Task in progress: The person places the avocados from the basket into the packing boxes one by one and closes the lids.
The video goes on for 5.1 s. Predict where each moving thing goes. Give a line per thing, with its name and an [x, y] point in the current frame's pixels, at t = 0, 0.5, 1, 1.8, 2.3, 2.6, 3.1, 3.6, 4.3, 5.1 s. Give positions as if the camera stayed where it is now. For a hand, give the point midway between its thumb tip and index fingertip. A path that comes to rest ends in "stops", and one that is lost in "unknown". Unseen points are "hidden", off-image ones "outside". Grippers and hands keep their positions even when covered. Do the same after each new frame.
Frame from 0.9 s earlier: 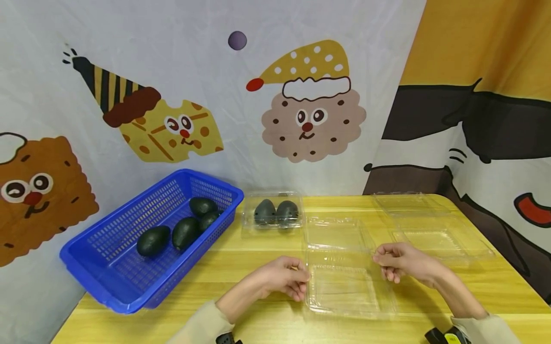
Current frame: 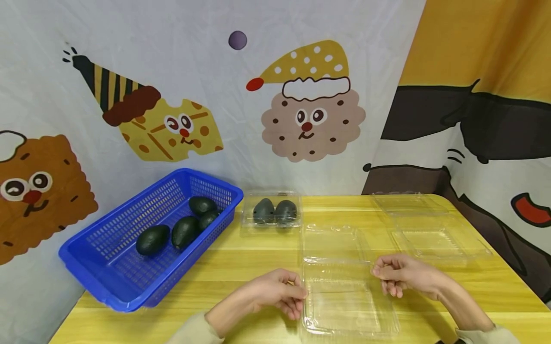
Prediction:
clear plastic clamshell box: [341, 278] [335, 284] [327, 285] [310, 279] [297, 278] stops
left hand: [308, 301] [303, 312] [294, 313] [275, 304] [263, 301] [262, 302] [259, 297] [250, 276] [228, 237] [200, 200]
right hand: [379, 279] [376, 284] [368, 284] [346, 276] [333, 273] stops

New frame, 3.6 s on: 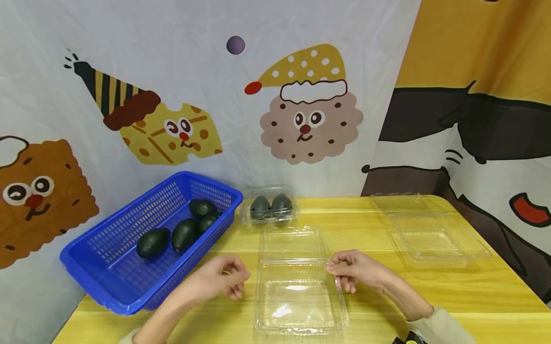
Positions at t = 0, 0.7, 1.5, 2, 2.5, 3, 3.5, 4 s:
left hand: [249, 278] [227, 238] [199, 202] [190, 190] [187, 190] [185, 200] [185, 209] [190, 222]

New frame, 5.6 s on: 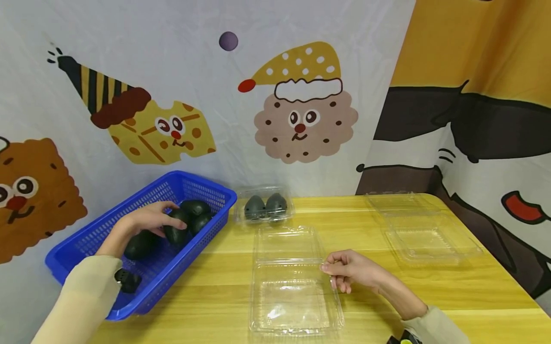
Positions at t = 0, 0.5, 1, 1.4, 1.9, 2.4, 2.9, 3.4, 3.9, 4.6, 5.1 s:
dark green avocado: [176, 228] [171, 218] [174, 215] [178, 211] [182, 210] [192, 215] [204, 223] [216, 234] [232, 246] [254, 264] [267, 274]
left hand: [182, 218] [176, 208] [176, 203] [179, 198] [185, 198] [196, 204] [209, 214] [223, 223] [239, 234] [261, 255] [275, 267]

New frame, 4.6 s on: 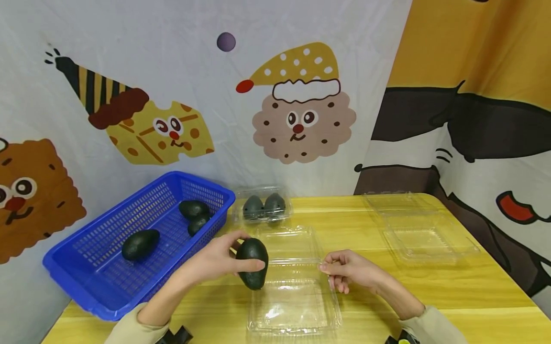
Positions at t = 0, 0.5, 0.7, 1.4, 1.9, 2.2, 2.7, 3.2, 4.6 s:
dark green avocado: [252, 264] [265, 273] [270, 278] [283, 289] [293, 301] [301, 301] [311, 297] stops
left hand: [259, 255] [273, 267] [278, 270] [291, 287] [302, 302] [305, 303] [311, 303] [310, 296] [268, 261]

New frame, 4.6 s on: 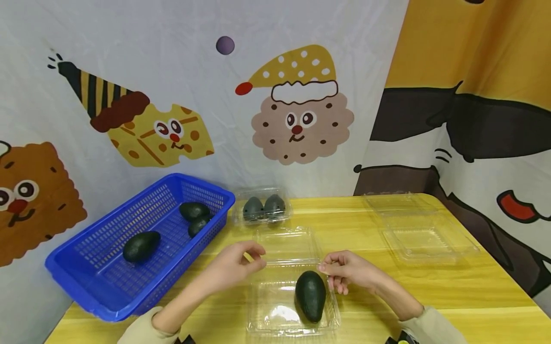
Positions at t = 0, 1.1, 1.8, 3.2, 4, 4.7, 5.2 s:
left hand: [267, 261] [230, 229] [208, 208] [158, 197] [152, 214] [152, 229] [156, 233]

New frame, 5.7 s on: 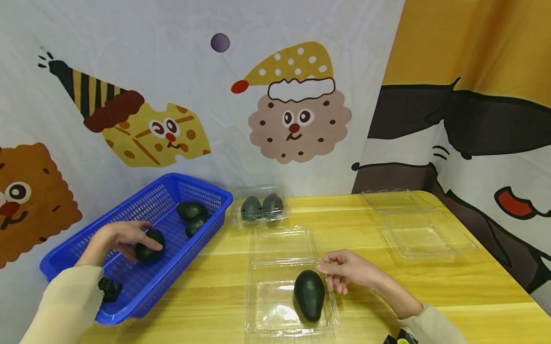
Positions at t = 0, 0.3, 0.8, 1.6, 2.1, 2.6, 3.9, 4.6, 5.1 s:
dark green avocado: [149, 246] [150, 240] [154, 230] [164, 219] [167, 215] [172, 212] [202, 226] [224, 242] [237, 254]
left hand: [155, 236] [157, 231] [160, 222] [169, 210] [170, 204] [176, 200] [210, 217] [232, 233] [247, 245]

